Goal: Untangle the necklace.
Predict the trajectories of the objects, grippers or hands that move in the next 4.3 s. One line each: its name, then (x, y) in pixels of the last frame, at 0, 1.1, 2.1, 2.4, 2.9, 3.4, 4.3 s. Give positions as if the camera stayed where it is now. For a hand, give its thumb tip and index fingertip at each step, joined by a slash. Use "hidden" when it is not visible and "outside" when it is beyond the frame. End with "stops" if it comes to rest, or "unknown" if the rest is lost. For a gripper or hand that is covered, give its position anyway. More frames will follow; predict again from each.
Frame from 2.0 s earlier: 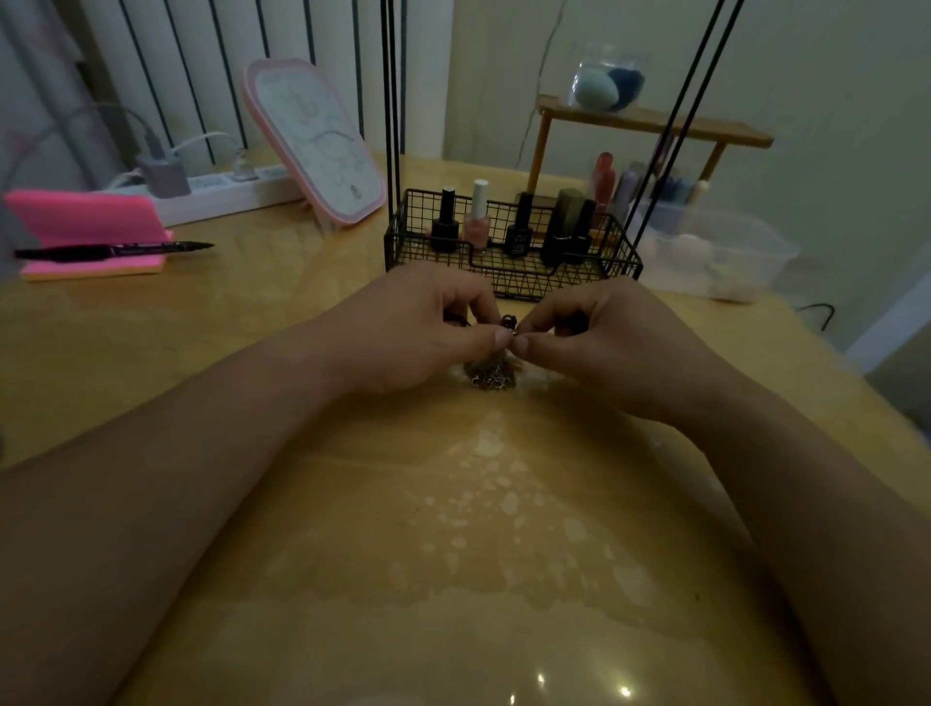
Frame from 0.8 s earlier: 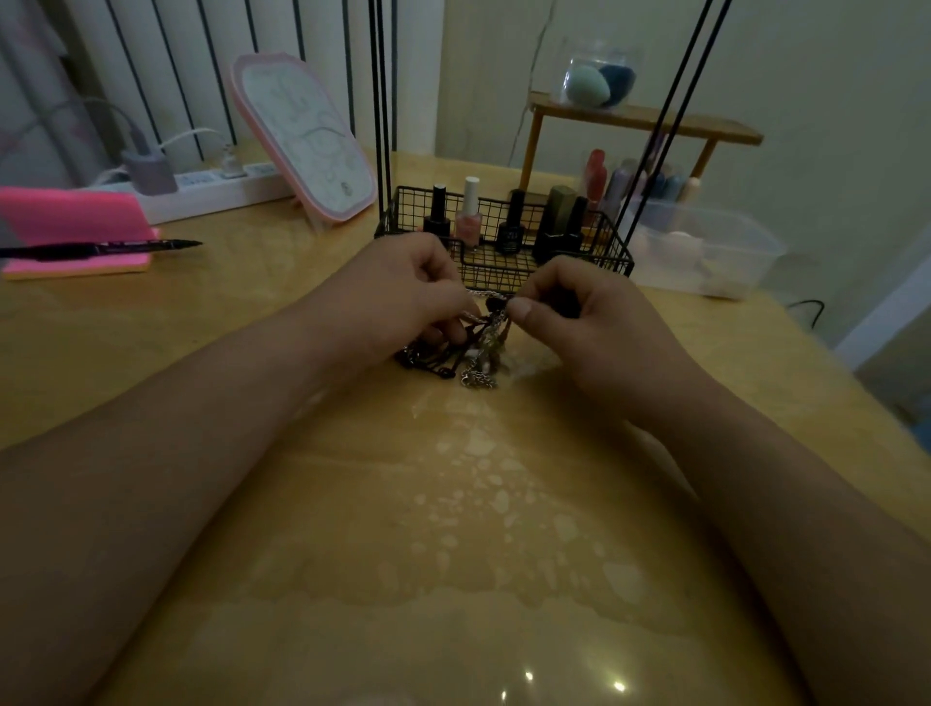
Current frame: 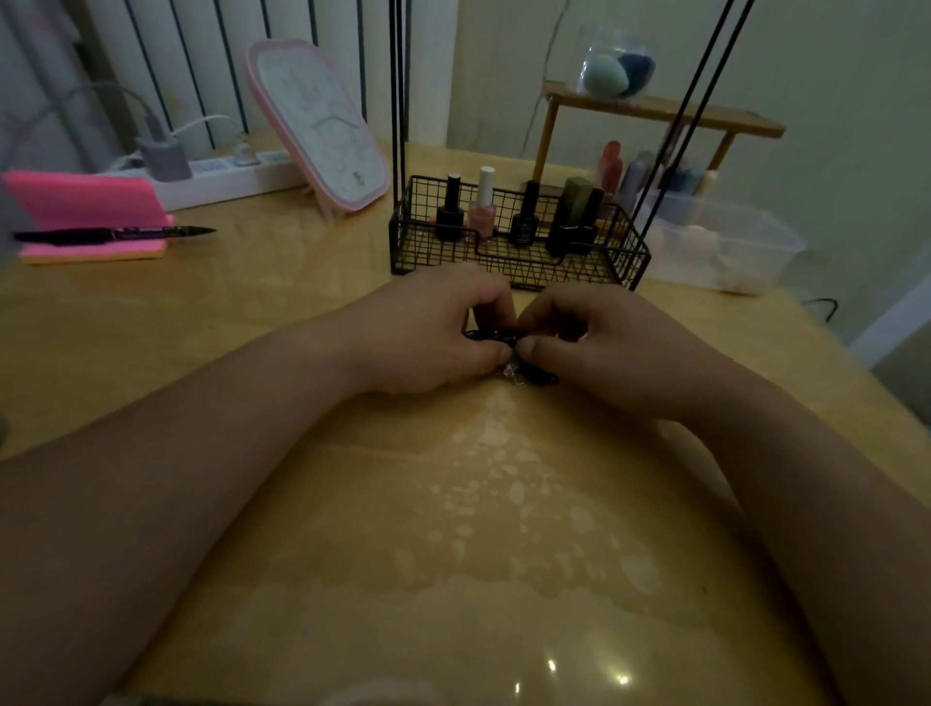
tangled bunch of necklaces with brown pendant: (509, 361) (490, 351) (468, 341) (469, 331) (417, 355) (409, 357) (421, 356)
black cord necklace with dark pendant: hidden (549, 348) (565, 297) (546, 291) (560, 252) (545, 287) (510, 325)
left hand: (513, 357)/(510, 334) (500, 275)/(501, 293) (503, 265)/(504, 278) (501, 246)/(500, 258) (483, 243)/(467, 260) (476, 276)/(472, 281) (493, 287)/(493, 285)
right hand: (521, 342)/(516, 332) (546, 271)/(554, 316) (554, 261)/(542, 285) (527, 300)/(528, 315) (597, 235)/(582, 263) (590, 256)/(584, 286) (513, 308)/(524, 289)

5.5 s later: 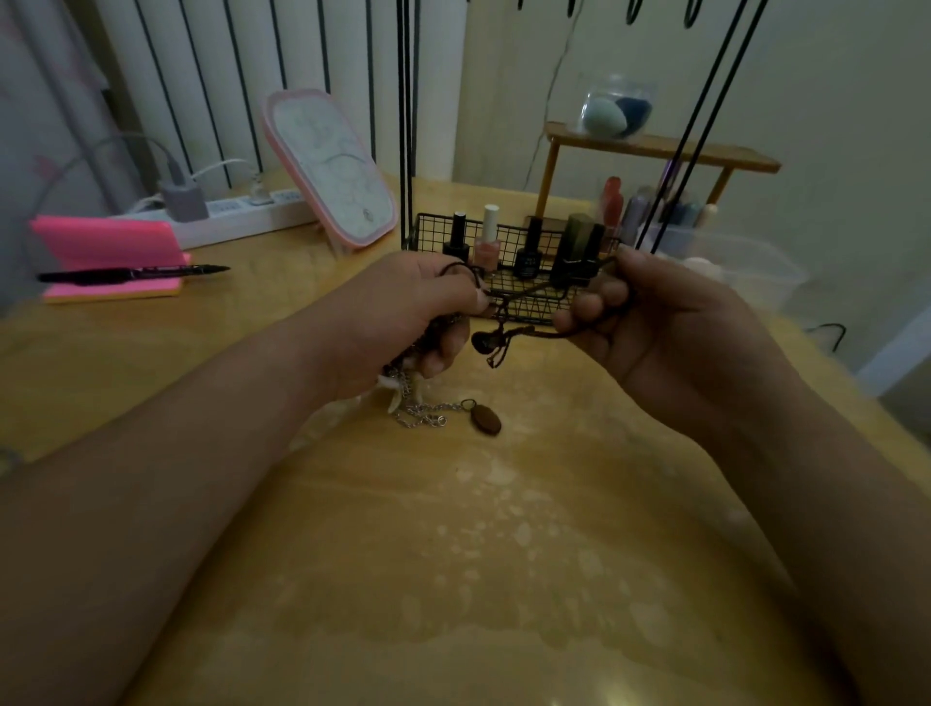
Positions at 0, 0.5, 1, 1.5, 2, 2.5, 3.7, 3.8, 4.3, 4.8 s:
tangled bunch of necklaces with brown pendant: (416, 393) (421, 384) (415, 397) (418, 396) (440, 409) (440, 412) (450, 416) stops
black cord necklace with dark pendant: (532, 313) (528, 331) (557, 287) (566, 295) (531, 347) (521, 335) (532, 327) (526, 324) (540, 330) (541, 318)
left hand: (479, 303)/(469, 316) (468, 300)/(477, 309) (484, 312)/(469, 326) (480, 302)/(484, 292) (505, 326)/(484, 324) (503, 327)/(494, 331) (508, 318)/(509, 319) (504, 316)/(504, 313) (515, 322)/(518, 326) (505, 315)/(501, 309)
right hand: (612, 258)/(574, 250) (550, 345)/(543, 352) (610, 255)/(578, 276) (616, 271)/(611, 288) (514, 327)/(520, 336) (521, 343)/(528, 337) (544, 297)/(533, 334) (544, 295)/(532, 333) (559, 294)/(549, 333) (566, 284)/(543, 330)

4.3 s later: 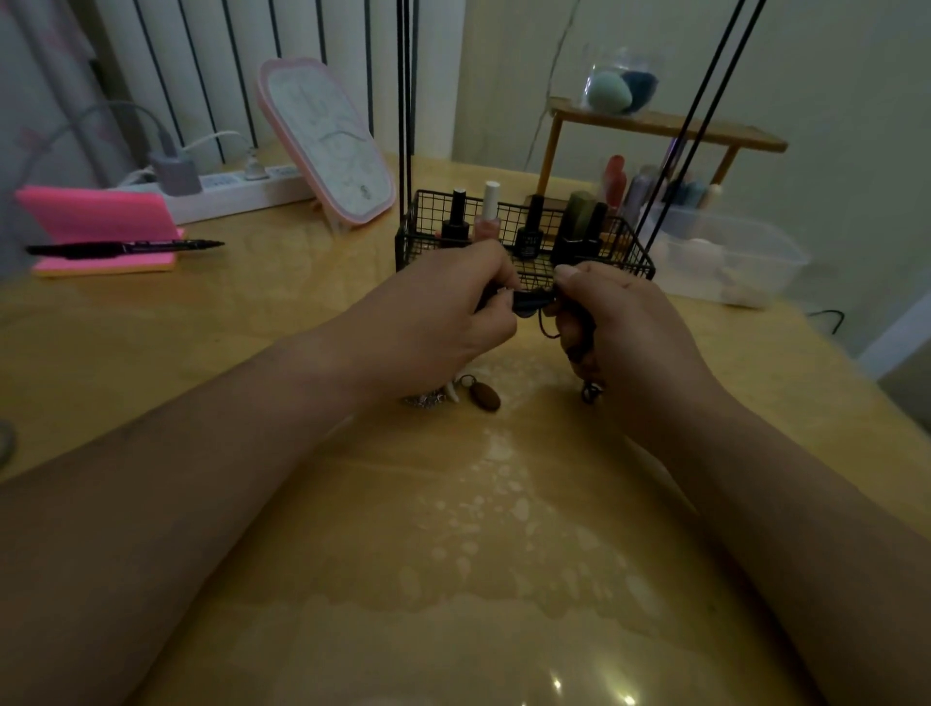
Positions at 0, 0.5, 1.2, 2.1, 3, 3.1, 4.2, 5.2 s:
tangled bunch of necklaces with brown pendant: (449, 392) (451, 392) (435, 374) (488, 386) stops
black cord necklace with dark pendant: (541, 307) (542, 295) (562, 318) (644, 367) (569, 332) (568, 304) (614, 287) (546, 322)
left hand: (515, 298)/(519, 302) (506, 292)/(501, 286) (474, 283)/(470, 298) (479, 306)/(511, 323) (588, 255)/(598, 294) (585, 223)/(595, 266) (585, 271)/(601, 296) (562, 264)/(577, 282)
right hand: (560, 271)/(550, 310) (568, 260)/(544, 308) (575, 264)/(562, 309) (663, 193)/(676, 259) (668, 189)/(615, 263) (649, 220)/(609, 286) (643, 260)/(622, 244) (586, 272)/(587, 270)

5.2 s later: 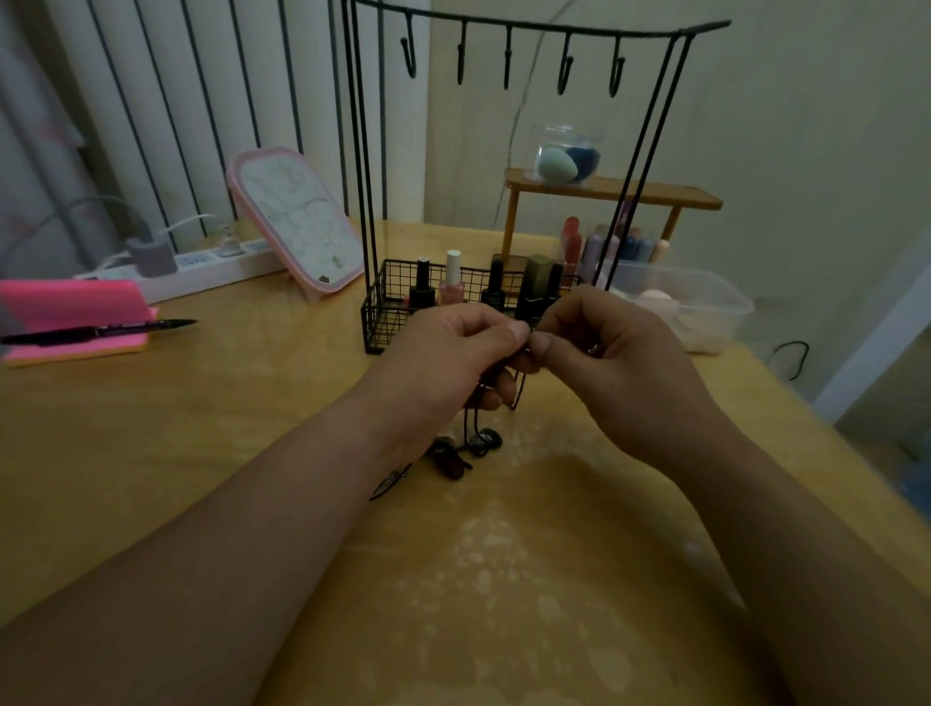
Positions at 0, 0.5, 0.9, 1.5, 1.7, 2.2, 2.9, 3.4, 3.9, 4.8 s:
black cord necklace with dark pendant: (502, 387) (509, 383) (502, 390) (504, 384) (507, 384) (511, 396) (506, 386) (541, 358) (493, 381) (545, 411)
left hand: (513, 333)/(530, 348) (519, 333)/(526, 346) (518, 336)/(525, 341) (507, 323)/(515, 328) (508, 323)/(521, 331) (518, 328)/(525, 337) (479, 304)/(498, 316) (485, 309)/(487, 290) (424, 293)/(426, 274) (507, 324)/(507, 318)
right hand: (535, 340)/(536, 338) (546, 327)/(532, 342) (537, 348)/(539, 353) (549, 332)/(531, 322) (546, 339)/(531, 335) (532, 373)/(540, 370) (536, 369)/(549, 363) (598, 311)/(594, 305) (598, 326)/(588, 328) (633, 266)/(617, 284)

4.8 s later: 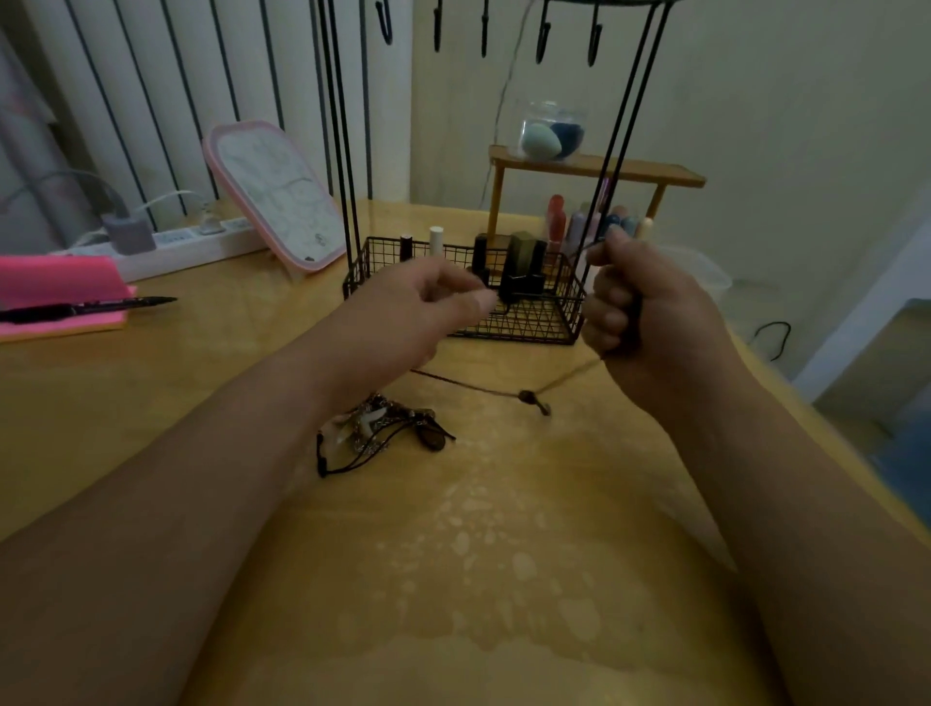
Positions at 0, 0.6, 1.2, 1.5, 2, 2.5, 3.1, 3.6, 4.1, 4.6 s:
black cord necklace with dark pendant: (524, 381) (480, 368) (472, 347) (490, 374) (494, 377) (504, 381) (528, 340) (526, 373) (541, 378) (533, 376)
left hand: (486, 296)/(486, 291) (397, 231)/(445, 286) (492, 297)/(506, 315) (468, 351)/(473, 324) (468, 351)/(468, 357) (492, 328)/(512, 311) (463, 316)/(483, 298) (483, 302)/(490, 307) (493, 316)/(507, 298) (446, 295)/(472, 285)
right hand: (609, 238)/(594, 256) (567, 290)/(559, 311) (457, 366)/(457, 331) (509, 315)/(494, 330) (509, 339)/(504, 317) (480, 340)/(479, 322) (550, 307)/(522, 306) (510, 312)/(493, 317) (510, 313)/(505, 314) (497, 300)/(485, 304)

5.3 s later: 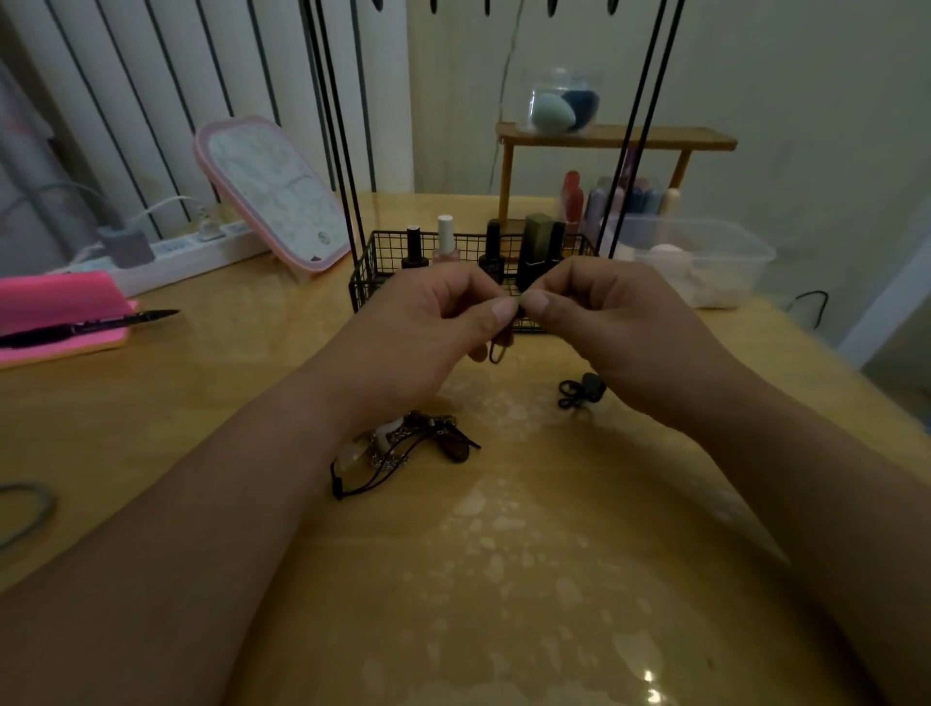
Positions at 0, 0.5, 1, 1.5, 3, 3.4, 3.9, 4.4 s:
black cord necklace with dark pendant: (567, 378) (572, 389) (570, 384) (565, 383) (538, 331) (558, 340) (544, 343) (575, 328)
left hand: (504, 308)/(512, 320) (519, 346)/(512, 343) (491, 319)/(485, 320) (490, 319)/(485, 310) (452, 250)/(461, 264) (418, 239)/(418, 254) (525, 299)/(520, 315) (514, 331)/(527, 316)
right hand: (529, 294)/(520, 310) (527, 317)/(525, 341) (529, 300)/(533, 332) (515, 314)/(507, 311) (533, 300)/(521, 331) (543, 298)/(510, 318) (550, 301)/(527, 302) (595, 256)/(562, 294)

